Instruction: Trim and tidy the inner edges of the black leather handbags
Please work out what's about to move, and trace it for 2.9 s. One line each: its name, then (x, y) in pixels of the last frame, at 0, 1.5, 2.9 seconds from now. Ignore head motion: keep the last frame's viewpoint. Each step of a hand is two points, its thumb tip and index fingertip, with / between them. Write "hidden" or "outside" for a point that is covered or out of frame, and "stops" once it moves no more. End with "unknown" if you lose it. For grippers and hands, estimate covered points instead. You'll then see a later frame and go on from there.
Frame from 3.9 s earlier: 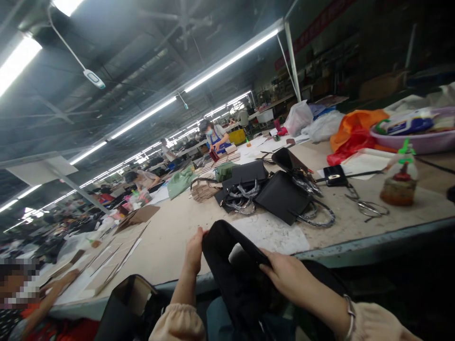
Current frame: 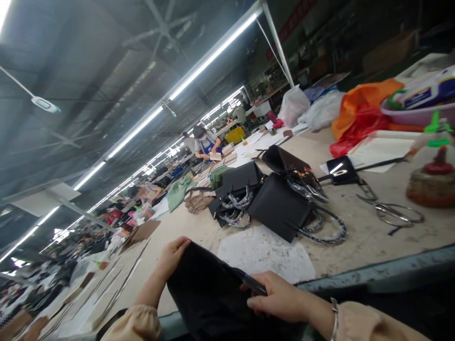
black leather handbag: (212, 296) (216, 317) outside
left hand: (189, 242)/(191, 247) outside outside
right hand: (251, 308)/(239, 294) (235, 319)/(231, 310) outside

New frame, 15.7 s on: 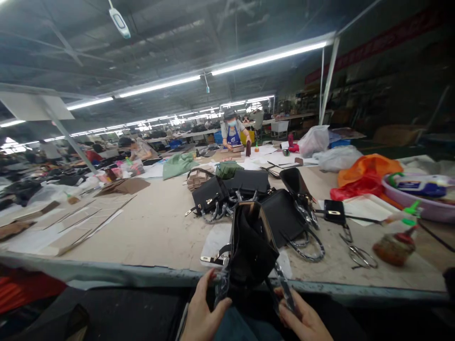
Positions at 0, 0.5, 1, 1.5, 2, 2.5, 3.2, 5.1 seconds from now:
black leather handbag: (250, 246) (253, 254) (256, 267) (252, 264) (247, 271) (246, 273) (249, 272) (259, 276)
left hand: (226, 299)/(216, 274) (226, 252)/(224, 237) (228, 262)/(229, 246) (223, 279)/(226, 259) (218, 288)/(224, 267) (221, 287)/(224, 266) (218, 281)/(222, 269) (223, 296)/(221, 289)

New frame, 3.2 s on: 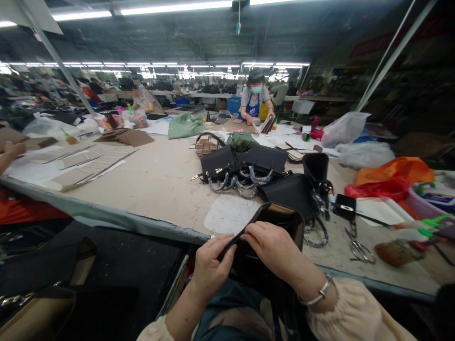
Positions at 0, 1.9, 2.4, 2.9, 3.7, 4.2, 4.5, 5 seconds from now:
black leather handbag: (267, 246) (277, 253) (275, 250) (273, 248) (272, 245) stops
left hand: (232, 248)/(238, 238) (235, 262)/(238, 257) unknown
right hand: (245, 236)/(247, 239) (252, 240)/(256, 243) unknown

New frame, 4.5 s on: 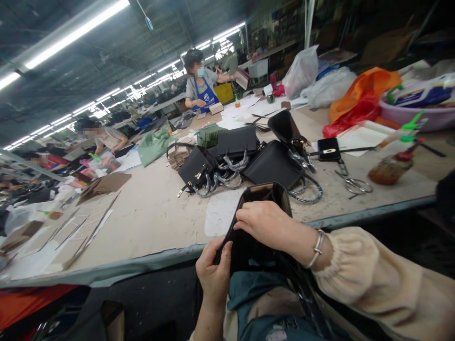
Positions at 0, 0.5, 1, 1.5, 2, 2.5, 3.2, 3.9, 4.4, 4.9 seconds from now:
left hand: (230, 245)/(230, 242) (230, 244)/(230, 243) (231, 244)/(229, 244) (227, 238)/(226, 240) (225, 234)/(224, 237) (226, 231)/(225, 229) (224, 230)/(225, 230) (227, 233)/(228, 233) (229, 218)/(230, 224) (226, 213)/(224, 225)
right hand: (237, 224)/(243, 224) (236, 223)/(242, 223) (234, 221)/(241, 222) (231, 219)/(238, 217) (231, 217)/(236, 216) (237, 211)/(242, 210) (237, 214)/(242, 212) (236, 211)/(241, 208) (234, 206)/(238, 205) (240, 199)/(237, 195)

